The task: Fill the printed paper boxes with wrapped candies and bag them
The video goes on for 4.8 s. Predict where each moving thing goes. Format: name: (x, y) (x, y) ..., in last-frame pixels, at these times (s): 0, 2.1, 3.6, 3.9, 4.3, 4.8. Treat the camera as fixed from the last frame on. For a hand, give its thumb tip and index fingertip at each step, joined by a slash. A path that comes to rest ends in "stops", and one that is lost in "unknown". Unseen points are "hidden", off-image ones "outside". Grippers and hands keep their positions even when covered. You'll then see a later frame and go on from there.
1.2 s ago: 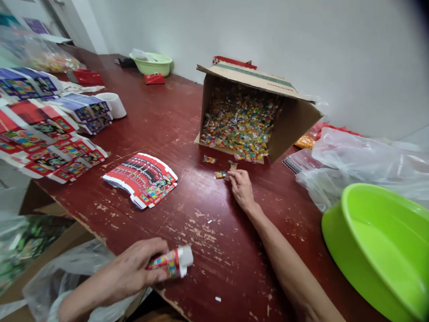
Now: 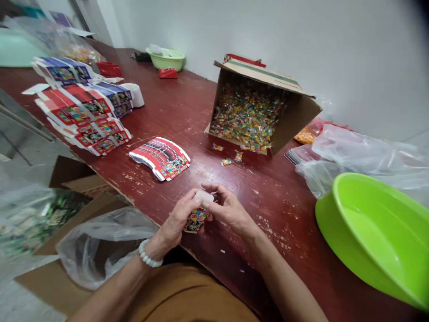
translucent plastic liner bag: (104, 246) (104, 246) hidden (103, 257) stops
right hand: (202, 201)/(202, 190) (200, 216)/(205, 211) (199, 217)/(202, 213) (186, 169)/(192, 162) (178, 169)/(187, 166) (176, 170)/(186, 149)

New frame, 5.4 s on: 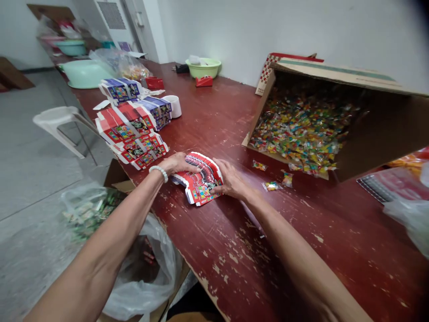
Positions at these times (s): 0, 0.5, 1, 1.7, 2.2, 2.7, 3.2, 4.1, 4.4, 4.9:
large stack of flat printed boxes: (200, 177) (207, 181) (212, 186) (214, 194) (215, 193) (214, 219) (219, 215) (218, 216) (219, 216) (217, 211)
left hand: (200, 170)/(193, 164) (213, 191)/(204, 170) (218, 188)/(211, 174) (222, 191)/(216, 182) (221, 191)/(217, 185) (221, 201)/(223, 206) (223, 194)/(231, 202) (222, 198)/(227, 204) (226, 208)/(226, 203) (226, 205)/(227, 198)
right hand: (210, 192)/(211, 158) (210, 188)/(219, 157) (217, 183)/(227, 166) (236, 184)/(239, 171) (235, 195)/(240, 182) (230, 221)/(219, 202) (240, 200)/(227, 199) (237, 202)/(232, 202) (247, 210)/(238, 215) (239, 216)/(228, 216)

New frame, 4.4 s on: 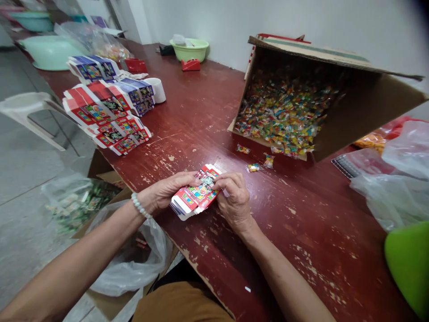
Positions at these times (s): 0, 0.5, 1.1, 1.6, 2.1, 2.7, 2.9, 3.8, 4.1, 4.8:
large stack of flat printed boxes: (196, 193) (194, 189) (192, 187) (208, 181) (207, 190) (208, 193) (209, 193) (195, 181) (194, 180) (187, 183)
left hand: (202, 185)/(205, 182) (202, 183)/(205, 178) (198, 182)/(204, 172) (199, 199)/(215, 167) (204, 193)/(205, 172) (204, 185)/(206, 174) (203, 183)/(208, 174) (203, 195)/(195, 179) (203, 195)/(196, 179) (190, 190)/(195, 189)
right hand: (224, 188)/(214, 192) (216, 193)/(204, 193) (198, 206)/(200, 187) (215, 178)/(203, 174) (222, 186)/(211, 177) (222, 188)/(214, 179) (223, 186)/(214, 179) (208, 190)/(210, 184) (211, 192)/(210, 181) (211, 191)/(212, 179)

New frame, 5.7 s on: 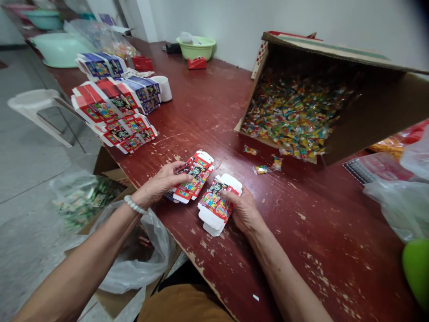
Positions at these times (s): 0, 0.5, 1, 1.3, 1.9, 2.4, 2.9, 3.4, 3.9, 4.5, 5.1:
small stack of flat printed boxes: (220, 204) (220, 205) (222, 207) (231, 206) stops
red printed paper box: hidden hidden hidden (226, 198) (239, 241) (248, 242) (249, 249) (248, 256) (250, 256) (247, 263) (248, 264)
left hand: (196, 178)/(194, 171) (194, 173)/(194, 155) (204, 178)/(204, 160) (213, 192)/(214, 177) (240, 256)/(261, 254) (272, 259)/(265, 248) (255, 251)/(244, 210) (260, 249)/(250, 227) (259, 248)/(248, 225) (254, 226)/(264, 238) (251, 229)/(261, 234)
right hand: (221, 192)/(228, 181) (221, 192)/(234, 175) (226, 196)/(235, 185) (243, 185)/(245, 187) (261, 207)/(256, 197) (269, 234)/(266, 208) (264, 232)/(269, 218) (264, 240)/(262, 236) (264, 236)/(266, 223) (269, 251)/(262, 247) (268, 244)/(262, 245)

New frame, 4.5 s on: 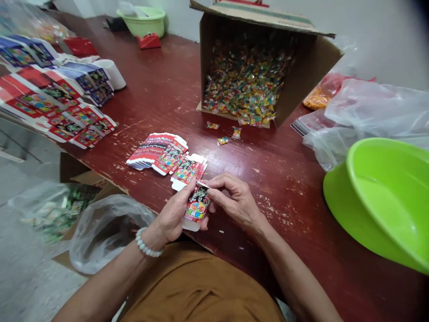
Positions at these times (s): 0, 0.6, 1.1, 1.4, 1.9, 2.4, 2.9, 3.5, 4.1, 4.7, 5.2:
red printed paper box: (197, 205) (198, 206) (200, 233) (188, 221) (170, 204) (182, 214) (182, 210) (183, 210) (185, 205) (184, 208) (181, 209)
colorful wrapped candy: (237, 133) (237, 133) (237, 133) (235, 134) (191, 175) (182, 195) hidden hidden hidden hidden hidden
left hand: (201, 179)/(215, 189) (200, 182)/(214, 188) (202, 217)/(207, 213) unknown
right hand: (209, 191)/(208, 192) (207, 186)/(207, 190) (225, 151)/(222, 147) (235, 131)/(235, 127) (196, 172)/(202, 164) (192, 191)/(186, 200) (189, 197)/(194, 200) (194, 191)/(190, 190) (193, 189)/(196, 179) (191, 191)/(189, 193) (192, 195)/(187, 196)

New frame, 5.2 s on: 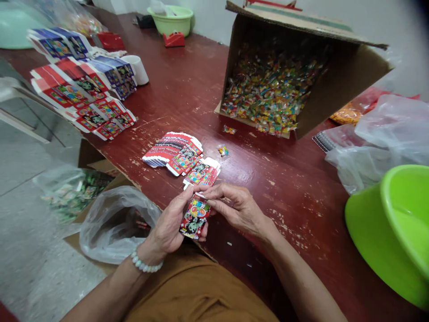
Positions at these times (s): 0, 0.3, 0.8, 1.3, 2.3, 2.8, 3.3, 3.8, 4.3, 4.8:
red printed paper box: hidden hidden hidden hidden (198, 180) (200, 176) (194, 203) (191, 201) (204, 190) (208, 199)
left hand: (197, 185)/(212, 185) (202, 189)/(210, 184) (198, 188)/(208, 182) (197, 194)/(209, 188) (197, 183)/(191, 172) (198, 183)/(200, 182) (202, 223)/(216, 202) (212, 210)/(212, 206) (209, 195)/(189, 170) (210, 190)/(207, 185)
right hand: (208, 203)/(203, 204) (204, 199)/(202, 201) (202, 197)/(202, 200) (202, 205)/(200, 200) (202, 175)/(209, 158) (211, 160)/(211, 165) (194, 198)/(197, 169) (198, 197)/(199, 173) (211, 182)/(219, 171) (214, 185)/(216, 176)

